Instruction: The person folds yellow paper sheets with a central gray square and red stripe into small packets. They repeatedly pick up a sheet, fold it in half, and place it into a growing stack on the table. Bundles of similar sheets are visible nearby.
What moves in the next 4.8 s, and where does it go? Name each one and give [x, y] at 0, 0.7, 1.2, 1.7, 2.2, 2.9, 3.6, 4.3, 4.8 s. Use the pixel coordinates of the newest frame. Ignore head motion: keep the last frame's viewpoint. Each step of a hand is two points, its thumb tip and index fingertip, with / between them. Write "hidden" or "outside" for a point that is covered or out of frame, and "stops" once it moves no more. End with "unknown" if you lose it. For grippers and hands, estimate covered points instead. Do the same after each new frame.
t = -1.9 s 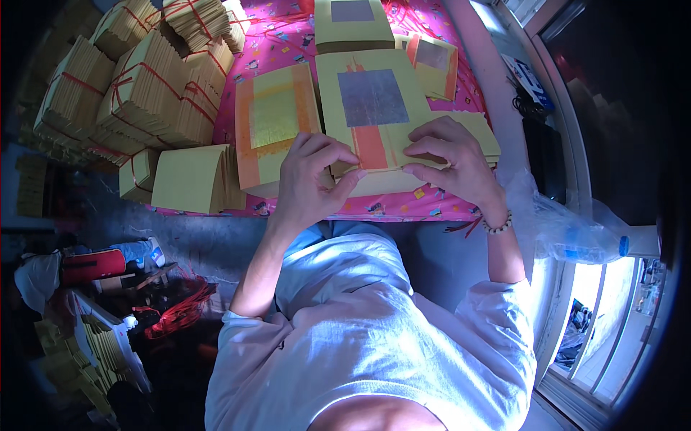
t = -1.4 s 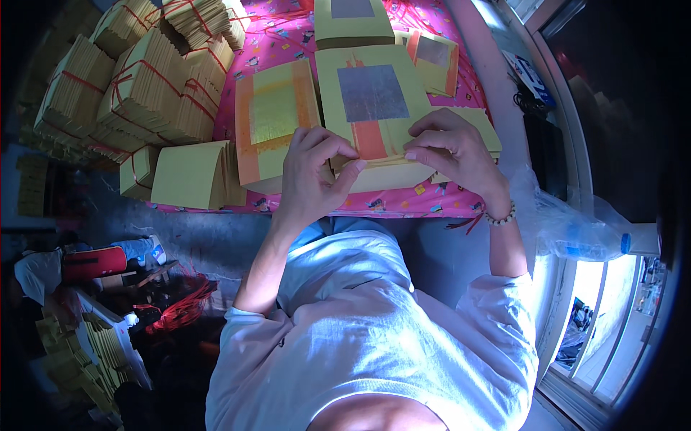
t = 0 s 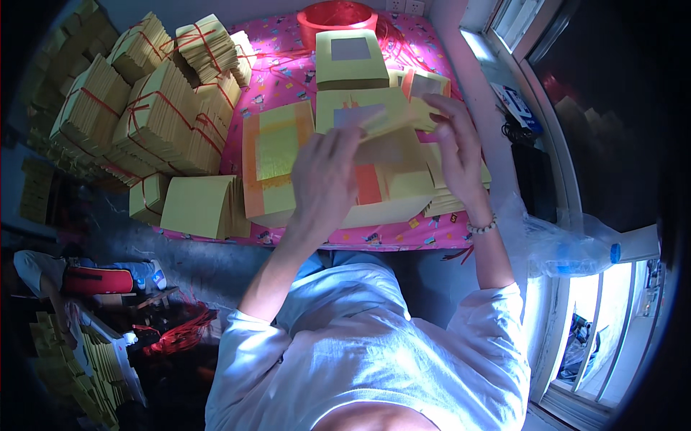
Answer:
yellow paper sheets with gray square: [383, 116] [359, 121] [400, 132] [390, 118] [389, 121] [386, 122] [393, 143] [392, 150] [398, 137]
left hand: [346, 156]/[358, 134] [309, 144]/[303, 128] [382, 141]/[375, 117] [371, 126]/[350, 98] [374, 129]/[370, 104] [378, 113]/[376, 101] [376, 148]/[366, 112] [384, 155]/[377, 125] [383, 141]/[375, 117]
right hand: [432, 125]/[428, 103] [447, 97]/[435, 91] [390, 113]/[377, 87] [431, 112]/[415, 89] [394, 143]/[401, 105] [398, 119]/[391, 109] [397, 157]/[400, 129] [412, 119]/[412, 103] [419, 109]/[430, 78]

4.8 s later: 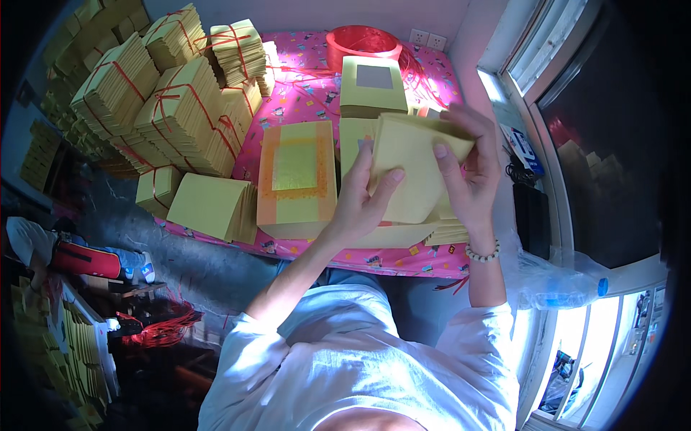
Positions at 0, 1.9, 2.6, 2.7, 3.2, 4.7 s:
yellow paper sheets with gray square: [416, 167] [403, 163] [408, 184] [408, 187] [394, 196] [422, 220]
left hand: [401, 169]/[397, 146] [391, 146]/[393, 138] [394, 172]/[392, 147] [394, 178]/[392, 152] [382, 182]/[384, 161] [411, 206]/[411, 187]
right hand: [438, 144]/[452, 117] [418, 174]/[413, 161] [434, 166]/[423, 158] [437, 166]/[426, 157] [428, 190]/[421, 193] [440, 241]/[435, 248]

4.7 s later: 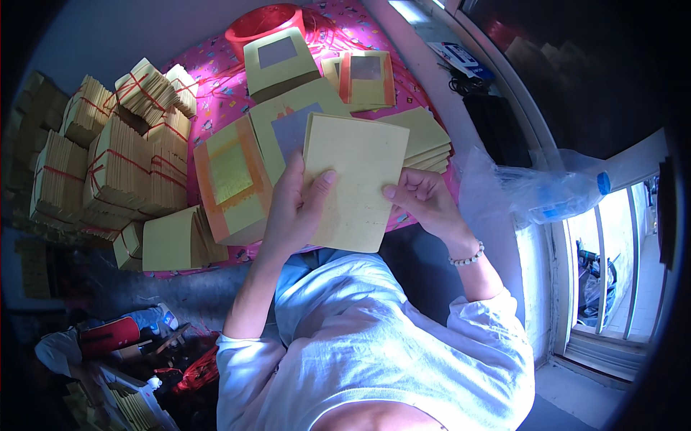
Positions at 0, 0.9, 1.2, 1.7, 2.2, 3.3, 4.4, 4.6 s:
yellow paper sheets with gray square: [352, 180] [417, 122] [407, 122] [409, 140] [399, 143] [382, 134] stops
left hand: [334, 169]/[330, 149] [356, 126]/[345, 101] [420, 200]/[425, 169] [402, 203]/[408, 166] [402, 206]/[405, 168] [317, 204]/[311, 189] [316, 198]/[298, 172] [315, 185]/[309, 154]
right hand: [388, 192]/[388, 201] [460, 119]/[457, 114] [440, 120]/[444, 117] [436, 141]/[442, 134] [429, 145]/[429, 142] [364, 184]/[359, 165] [360, 168]/[352, 155] [349, 164]/[337, 149]

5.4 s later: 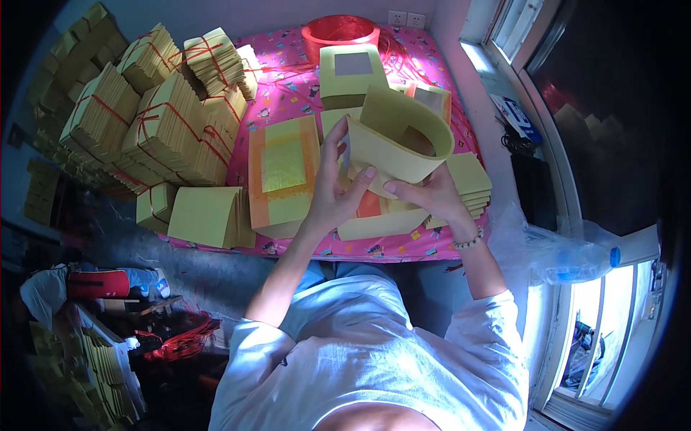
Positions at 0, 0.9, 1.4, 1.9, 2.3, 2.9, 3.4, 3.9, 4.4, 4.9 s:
yellow paper sheets with gray square: [397, 145] [392, 135] [394, 137] [400, 145] [405, 151] [394, 165] [390, 175] [391, 168] [403, 160] [424, 178]
left hand: [373, 166]/[346, 118] [383, 131]/[380, 115] [384, 132]/[381, 117] [385, 142]/[379, 120] [389, 157]/[381, 131] [384, 157]/[376, 126] [382, 164]/[377, 135] [383, 155]/[380, 130] [394, 147]/[389, 124] [411, 163]/[411, 139]
right hand: [388, 188]/[394, 138] [399, 128]/[394, 120] [402, 127]/[394, 124] [399, 150]/[406, 124] [408, 166]/[410, 141] [426, 137]/[420, 134] [422, 161]/[412, 155] [413, 182]/[406, 179] [418, 199]/[411, 194] [450, 184]/[445, 175]

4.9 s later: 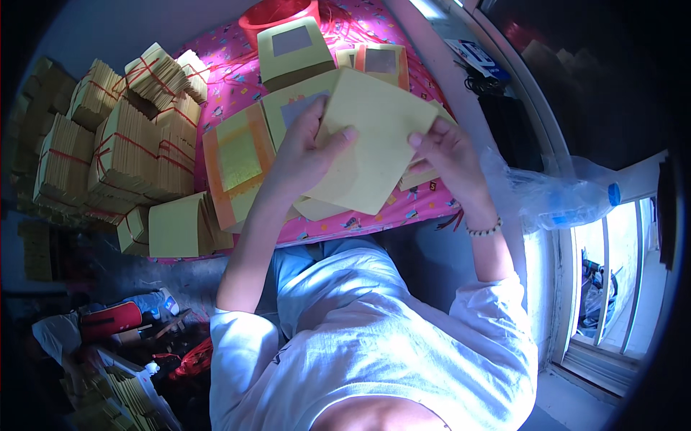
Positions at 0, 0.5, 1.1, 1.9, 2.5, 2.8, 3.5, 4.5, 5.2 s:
yellow paper sheets with gray square: [370, 140] [426, 103] [425, 131] [413, 134] [396, 118] stops
yellow paper sheets with gray square: [296, 115] [296, 115] [296, 115] [296, 115] [296, 115] [296, 115] [312, 130] [309, 128] [321, 103]
left hand: [356, 128]/[353, 102] [386, 85]/[371, 59] [419, 182]/[429, 148] [420, 183]/[424, 152] [414, 221]/[421, 197] [332, 199]/[323, 178] [319, 189]/[310, 189] [330, 191]/[316, 171] [294, 148]/[291, 121]
right hand: [407, 140]/[401, 132] [457, 94]/[453, 91] [447, 126]/[452, 127] [441, 133]/[440, 126] [412, 129]/[413, 115] [371, 183]/[366, 159] [366, 175]/[365, 166] [355, 166]/[358, 154] [333, 153]/[331, 92]

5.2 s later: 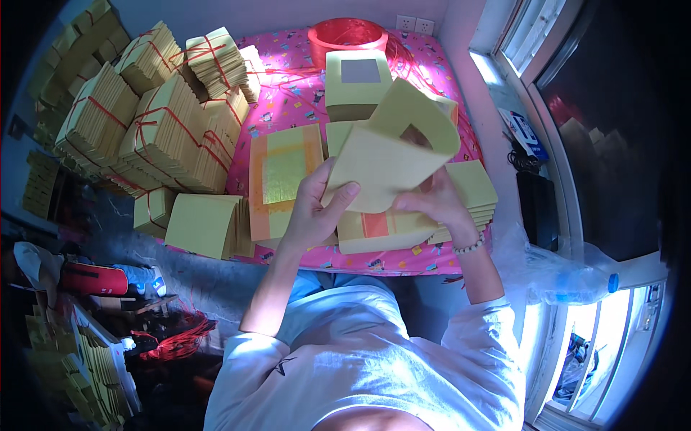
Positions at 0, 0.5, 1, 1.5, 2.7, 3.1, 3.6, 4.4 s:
yellow paper sheets with gray square: [391, 151] [392, 144] [395, 139] [399, 146] [405, 181] [405, 177] [404, 155] [408, 164]
left hand: [357, 187]/[359, 159] [367, 161]/[360, 131] [376, 135]/[381, 126] [383, 144]/[390, 128] [382, 191]/[376, 163] [384, 183]/[376, 160] [395, 144]/[394, 127] [403, 149]/[402, 141]
right hand: [390, 201]/[399, 141] [386, 171]/[392, 136] [406, 133]/[395, 128] [407, 142]/[400, 135] [400, 203]/[399, 174] [401, 198]/[399, 172] [418, 153]/[411, 142] [435, 136]/[424, 132]

